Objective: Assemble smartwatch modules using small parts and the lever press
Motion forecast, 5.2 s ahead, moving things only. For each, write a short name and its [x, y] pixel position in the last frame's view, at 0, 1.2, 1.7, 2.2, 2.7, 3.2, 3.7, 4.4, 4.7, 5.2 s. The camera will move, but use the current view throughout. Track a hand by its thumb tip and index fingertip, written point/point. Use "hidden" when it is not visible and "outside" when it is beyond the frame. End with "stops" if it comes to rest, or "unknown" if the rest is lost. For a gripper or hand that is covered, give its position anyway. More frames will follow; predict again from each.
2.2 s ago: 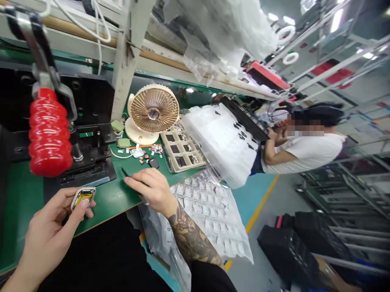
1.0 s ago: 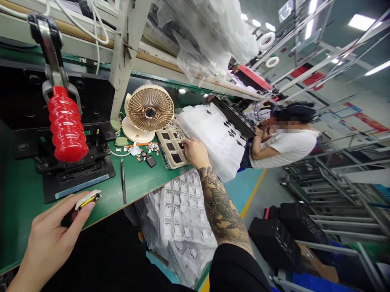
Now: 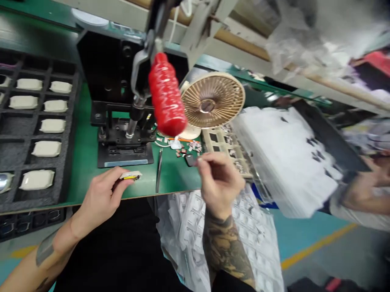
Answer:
lever press handle with red grip: [167, 96] [167, 96] [167, 96] [167, 96] [167, 96] [167, 96] [167, 96] [177, 99] outside hidden
smartwatch module: [130, 176] hidden hidden [115, 167] [116, 166] [117, 168] [117, 170] [116, 166] [114, 170] [115, 176]
smartwatch module: hidden hidden hidden hidden [118, 127] [118, 127] [118, 127] [118, 127] [118, 127] [125, 143]
white watch back cover: hidden hidden hidden [225, 199] [123, 168] [119, 168] [118, 168] [116, 166] [115, 169] [116, 176]
right hand: [201, 160]/[200, 160] [177, 198]/[175, 190] [216, 185]/[222, 185] [231, 199]/[230, 194] [128, 175]/[124, 165] [124, 176]/[121, 160] [129, 173]/[126, 156] [151, 150]/[152, 83] unknown

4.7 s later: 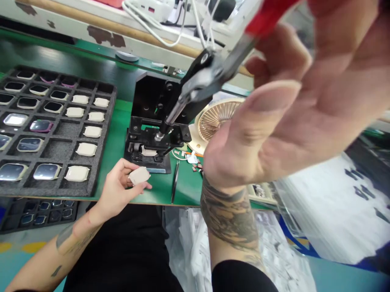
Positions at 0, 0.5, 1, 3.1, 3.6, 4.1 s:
lever press handle with red grip: [271, 15] hidden hidden [211, 120] stops
black tweezers: [175, 180] [175, 180] [175, 180] [175, 180] [216, 199] [174, 188]
smartwatch module: [140, 175] [141, 181] [147, 158] [147, 140] stops
smartwatch module: [47, 171] [47, 171] [47, 171] hidden [147, 176] [145, 173]
smartwatch module: [149, 151] [146, 153] [163, 172] [69, 131] stops
left hand: [150, 184]/[138, 174] [140, 187]/[142, 173] [147, 161]/[148, 154] unknown
right hand: [278, 105]/[205, 87] [151, 159]/[142, 153] [169, 180]/[161, 163] [191, 182]/[176, 171] [195, 188]/[204, 185] [163, 183]/[161, 178]

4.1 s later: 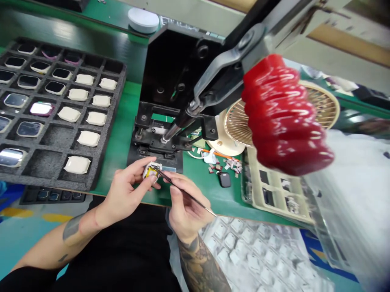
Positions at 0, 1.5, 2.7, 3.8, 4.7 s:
black tweezers: [186, 193] [364, 271] [189, 175] stops
smartwatch module: [152, 171] [154, 172] [166, 187] [164, 196] [155, 190]
left hand: [157, 177]/[157, 160] [154, 174]/[152, 157] [162, 187]/[156, 172] [163, 195]/[170, 195] [161, 193]/[165, 191]
right hand: [172, 186]/[171, 181] [378, 240]/[342, 240] [305, 208]/[298, 200] [186, 181]/[184, 180] [168, 187]/[165, 187]

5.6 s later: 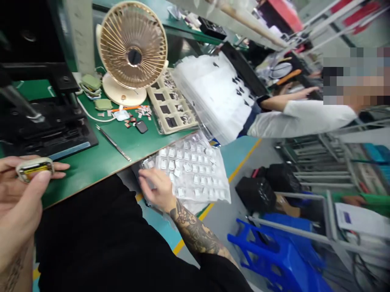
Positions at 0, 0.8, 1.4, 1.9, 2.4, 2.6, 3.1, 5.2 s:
smartwatch module: hidden hidden [27, 160] [25, 162] [23, 163] [28, 163] [31, 161] [17, 184]
white watch back cover: hidden [182, 155] [47, 180] [52, 179] [40, 161] [48, 161] [49, 158] [41, 180]
right hand: [145, 177]/[141, 169] [186, 156]/[182, 154] [58, 187]/[28, 189] [72, 183]/[30, 183] [53, 168]/[30, 165] [60, 167]/[37, 163] [65, 165]/[40, 159] [53, 148]/[18, 140]

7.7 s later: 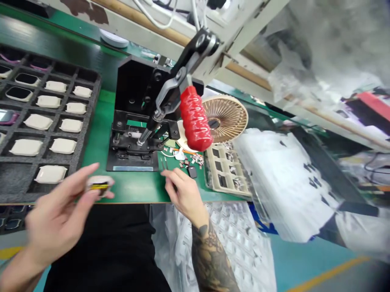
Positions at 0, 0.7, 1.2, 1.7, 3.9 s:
black tweezers: [165, 165] [161, 184] [161, 186] [180, 182] [168, 172]
smartwatch module: hidden [131, 170] [129, 170] [132, 167] [142, 178]
right hand: [169, 179]/[161, 172] [149, 182]/[150, 176] [155, 184]/[151, 180] [173, 182]/[170, 183] [240, 166]/[234, 159]

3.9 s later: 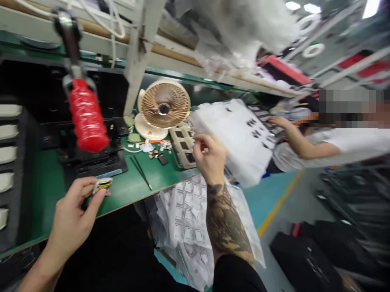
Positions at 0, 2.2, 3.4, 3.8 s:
smartwatch module: [103, 186] [92, 183] [93, 180] [96, 185]
white watch back cover: hidden [196, 187] [94, 180] [96, 183]
left hand: [103, 190]/[98, 183] [105, 191]/[91, 168] [95, 190]/[94, 165] [93, 190]/[97, 174]
right hand: [195, 141]/[190, 136] [194, 184]/[193, 185] [99, 187]/[88, 177] [103, 185]/[98, 181]

